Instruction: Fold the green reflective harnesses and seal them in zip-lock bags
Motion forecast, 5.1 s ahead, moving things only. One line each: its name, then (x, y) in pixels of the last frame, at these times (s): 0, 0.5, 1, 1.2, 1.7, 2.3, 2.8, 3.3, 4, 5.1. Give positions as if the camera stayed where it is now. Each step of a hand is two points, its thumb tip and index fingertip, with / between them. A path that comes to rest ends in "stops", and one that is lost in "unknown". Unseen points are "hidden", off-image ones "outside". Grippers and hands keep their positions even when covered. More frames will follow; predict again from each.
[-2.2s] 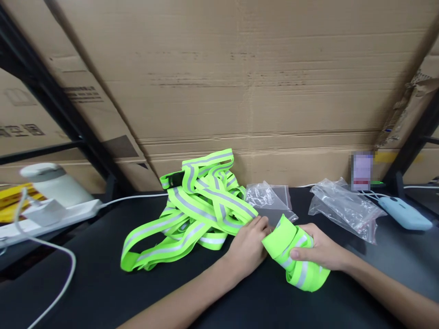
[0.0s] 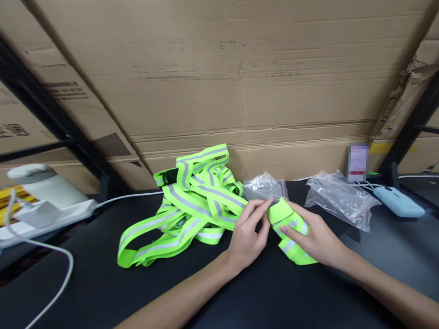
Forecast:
folded green reflective harness: (292, 231) (290, 234) (292, 229) (292, 228) (292, 223) (295, 215) (288, 218) (280, 213) (279, 218) (283, 219)
clear zip-lock bag: (265, 190) (263, 187) (260, 185) (257, 186) (272, 178) (291, 176) (284, 182) (286, 184) (287, 202) (284, 208)
left hand: (266, 215)/(276, 199) (270, 206)/(274, 204) (281, 225)/(283, 230) (279, 224)/(285, 225) (280, 229)/(282, 226) (291, 228)/(281, 211) (291, 231)/(285, 210) (280, 225)/(277, 206) (283, 234)/(276, 210) (286, 246)/(281, 226)
right hand: (282, 228)/(277, 200) (281, 234)/(271, 207) (284, 226)/(281, 221) (283, 222)/(291, 209) (286, 215)/(287, 208) (291, 210)/(299, 204) (285, 217)/(288, 205) (293, 214)/(290, 209) (288, 232)/(277, 205) (292, 240)/(281, 222)

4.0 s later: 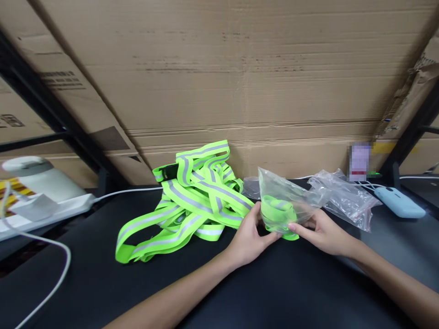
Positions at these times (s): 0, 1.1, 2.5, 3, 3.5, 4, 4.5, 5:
folded green reflective harness: (279, 217) (284, 218) (286, 208) (285, 208) (286, 203) (287, 202) (283, 212) (281, 211)
clear zip-lock bag: (287, 200) (285, 207) (287, 212) (286, 213) (287, 206) (287, 198) (283, 206) (281, 206)
left hand: (283, 232)/(277, 208) (286, 244)/(281, 224) (273, 228)/(282, 211) (276, 225)/(276, 210) (268, 216)/(277, 206) (276, 165)/(274, 169) (266, 191)/(265, 186) (264, 183)/(261, 184)
right hand: (288, 230)/(278, 204) (292, 239)/(281, 221) (301, 226)/(305, 221) (297, 225)/(302, 223) (306, 211)/(298, 207) (311, 172)/(311, 171) (305, 190)/(302, 190) (305, 182)/(303, 184)

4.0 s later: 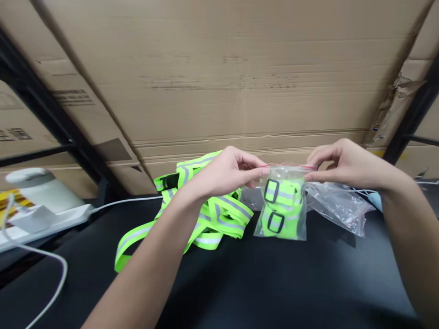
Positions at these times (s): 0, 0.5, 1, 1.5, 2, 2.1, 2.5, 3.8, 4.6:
folded green reflective harness: (283, 208) (279, 218) (278, 217) (278, 217) (279, 218) (279, 218) (280, 220) (284, 223) (282, 223)
clear zip-lock bag: (283, 204) (279, 212) (278, 212) (278, 212) (279, 214) (279, 214) (280, 215) (284, 219) (282, 219)
left hand: (271, 173)/(270, 177) (263, 197)/(262, 193) (261, 190)/(259, 191) (263, 189)/(259, 191) (267, 192)/(264, 194) (269, 191)/(267, 191) (270, 191)/(266, 192) (282, 192)/(278, 194) (279, 191)/(277, 193)
right hand: (304, 179)/(305, 178) (300, 196)/(297, 196) (300, 188)/(298, 190) (294, 187)/(298, 190) (290, 192)/(288, 190) (289, 193)/(289, 192) (290, 192)/(291, 192) (279, 194)/(280, 196) (283, 193)/(286, 196)

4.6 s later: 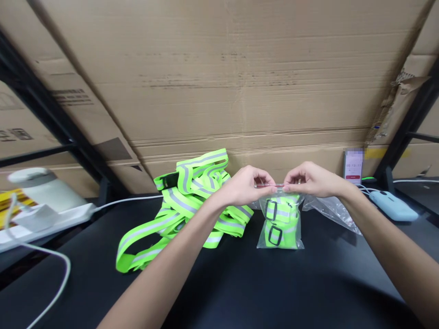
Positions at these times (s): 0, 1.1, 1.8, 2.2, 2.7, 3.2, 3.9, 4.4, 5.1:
folded green reflective harness: (282, 222) (279, 226) (275, 227) (278, 225) (278, 228) (278, 226) (281, 231) (278, 230) (284, 218)
clear zip-lock bag: (281, 218) (279, 223) (275, 223) (278, 222) (278, 224) (278, 223) (280, 227) (277, 226) (283, 215)
left hand: (279, 190)/(276, 192) (279, 190)/(279, 192) (282, 189)/(280, 194) (279, 189)/(279, 192) (279, 190)/(280, 194) (280, 191)/(279, 194) (276, 196)/(276, 198) (274, 197)/(269, 203) (281, 195)/(269, 200)
right hand: (283, 193)/(286, 195) (289, 192)/(290, 192) (289, 192)/(290, 192) (291, 192)/(292, 193) (285, 194)/(285, 195) (284, 194)/(284, 194) (281, 201)/(283, 203) stops

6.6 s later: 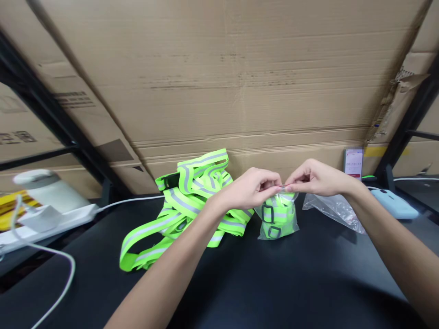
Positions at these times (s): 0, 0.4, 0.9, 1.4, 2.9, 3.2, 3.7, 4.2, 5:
folded green reflective harness: (278, 217) (279, 218) (277, 218) (282, 178) (289, 190) stops
clear zip-lock bag: (278, 214) (278, 216) (276, 215) (281, 176) (289, 192) (287, 193) (291, 192) stops
clear zip-lock bag: hidden hidden hidden (270, 202) (254, 199) (257, 198) (260, 195) (254, 188) (254, 188)
loose green reflective harness with black buckle: (204, 190) (204, 190) (204, 190) (204, 190) (204, 190) (204, 190) (204, 190) (232, 200) (266, 213)
left hand: (281, 190)/(277, 197) (287, 192)/(279, 199) (289, 186)/(274, 195) (276, 160)/(269, 172) (261, 216)/(250, 200) (252, 219)/(261, 209) (249, 205)/(252, 203) unknown
right hand: (285, 192)/(286, 196) (288, 193)/(289, 196) (285, 191)/(299, 194) (283, 193)/(279, 178) (300, 197)/(295, 192) (290, 206)/(287, 195) (263, 237)/(256, 221) (263, 239)/(259, 225) (265, 246)/(262, 213)

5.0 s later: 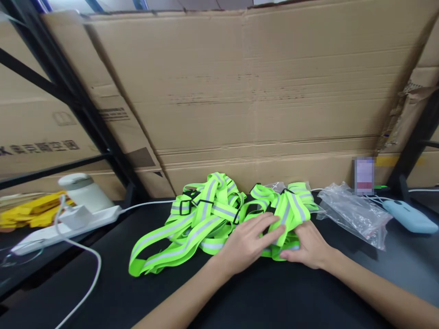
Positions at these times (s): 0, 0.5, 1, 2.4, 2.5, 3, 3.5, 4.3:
loose green reflective harness with black buckle: (280, 218) (285, 224) (282, 236) (280, 246) (280, 247) (285, 242) (290, 208) (299, 142)
left hand: (267, 233)/(283, 229) (268, 229)/(270, 221) (284, 237)/(282, 229) (271, 218)/(267, 226) (275, 222)/(271, 226) (262, 215)/(262, 211) (347, 292)/(344, 283) (258, 112)/(270, 122)
right hand: (277, 252)/(273, 219) (294, 213)/(285, 214) (286, 236)/(277, 219) (282, 222)/(282, 227) (284, 219)/(282, 233) (285, 219)/(281, 216) (301, 171)/(304, 169) (327, 102)/(314, 116)

